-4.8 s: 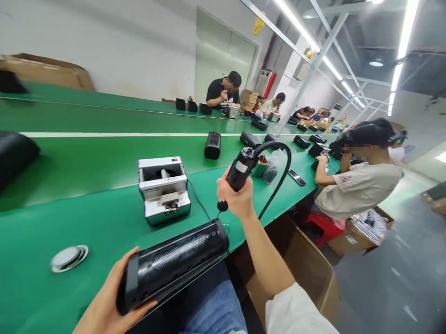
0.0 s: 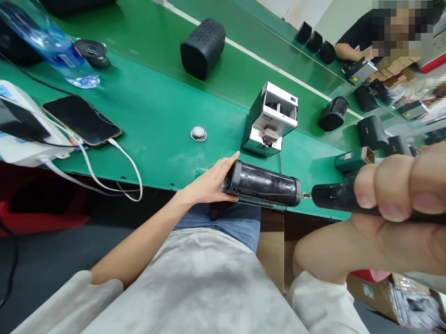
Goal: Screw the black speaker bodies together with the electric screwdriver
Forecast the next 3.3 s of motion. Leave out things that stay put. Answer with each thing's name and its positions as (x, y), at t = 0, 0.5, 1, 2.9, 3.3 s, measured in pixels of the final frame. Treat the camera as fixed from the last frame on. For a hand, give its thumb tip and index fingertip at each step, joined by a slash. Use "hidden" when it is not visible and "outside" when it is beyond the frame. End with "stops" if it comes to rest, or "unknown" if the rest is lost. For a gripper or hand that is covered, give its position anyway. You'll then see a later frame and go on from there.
black corded electric screwdriver: hidden hidden outside (386, 204) (394, 220)
black speaker body: (263, 184) (263, 184) (260, 183) (254, 185) (257, 187)

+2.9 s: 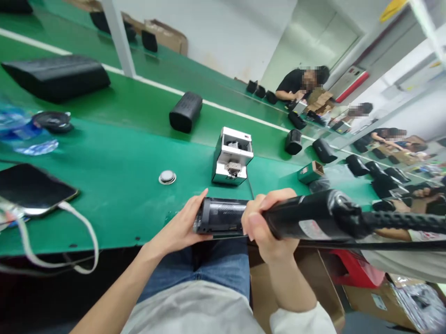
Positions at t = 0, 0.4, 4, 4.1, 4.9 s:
black corded electric screwdriver: (300, 218) (313, 228) (310, 200) (385, 197) (292, 115)
right hand: (249, 214)/(266, 208) (250, 225)/(266, 218) (278, 217)/(284, 196) (323, 207)/(323, 173) (265, 111)/(271, 116)

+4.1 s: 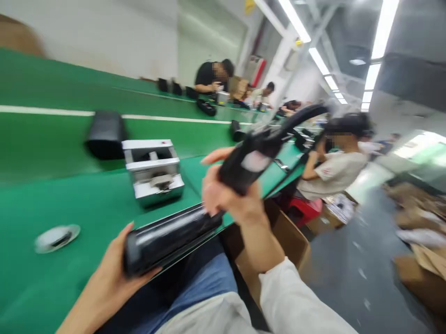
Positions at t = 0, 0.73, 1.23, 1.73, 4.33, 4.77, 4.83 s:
black corded electric screwdriver: (244, 167) (176, 114) (169, 112) hidden hidden hidden hidden
black speaker body: (173, 239) (176, 233) (178, 233) (177, 234) (160, 242) (182, 236) (183, 237)
left hand: (158, 253)/(137, 219) (158, 268)/(137, 221) (159, 267)/(137, 221) (160, 266)/(137, 220) (172, 274)/(149, 220) (172, 276)/(138, 219) (171, 274)/(140, 219)
right hand: (194, 201)/(200, 164) (142, 116)/(158, 119) (129, 116)/(151, 117) unknown

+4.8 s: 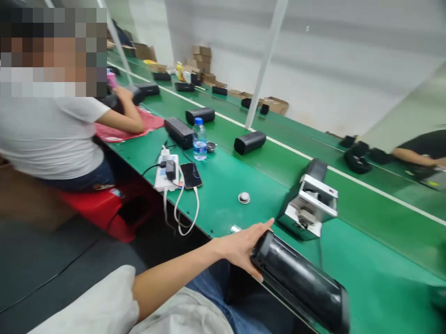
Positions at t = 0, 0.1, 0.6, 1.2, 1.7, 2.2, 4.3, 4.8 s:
black speaker body: (300, 278) (301, 282) (265, 201) (292, 157) (315, 173) stops
left hand: (263, 290)/(277, 223) (265, 288)/(279, 225) (232, 189)/(242, 207) (288, 165)/(276, 153) (281, 238)/(279, 235) (289, 237)/(289, 238) unknown

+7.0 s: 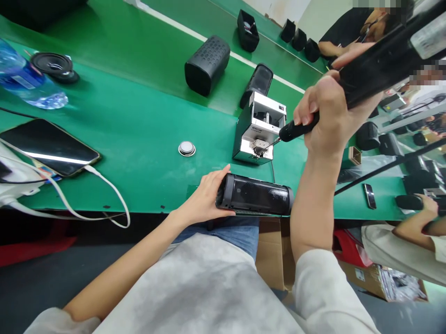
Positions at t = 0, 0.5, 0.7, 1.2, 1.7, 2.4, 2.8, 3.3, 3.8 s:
black corded electric screwdriver: (362, 79) (360, 102) (357, 102) (353, 130) (331, 152) (285, 127) (306, 105) (380, 102) (375, 103)
right hand: (319, 62)/(327, 70) (340, 90)/(352, 85) (339, 92)/(351, 86) (361, 105)/(375, 93) (343, 103)/(349, 127) (249, 123)/(264, 126) (252, 118)/(261, 115) (365, 67)/(364, 87) (356, 71)/(358, 87)

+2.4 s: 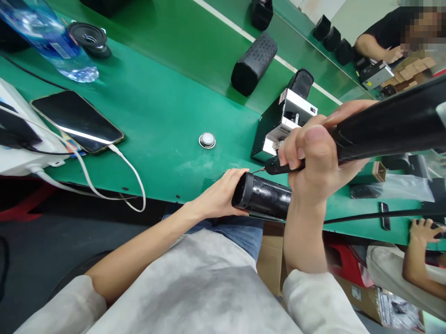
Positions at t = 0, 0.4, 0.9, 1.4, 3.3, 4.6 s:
black corded electric screwdriver: (362, 133) (401, 108) outside outside (362, 142) (441, 88)
left hand: (250, 215)/(254, 172) (249, 214)/(254, 170) (247, 213)/(253, 170) (246, 213)/(253, 171) (241, 202)/(246, 171) (245, 212)/(251, 172)
right hand: (315, 122)/(322, 127) (317, 116)/(327, 115) outside outside (325, 141)/(323, 151) (388, 75)/(386, 84)

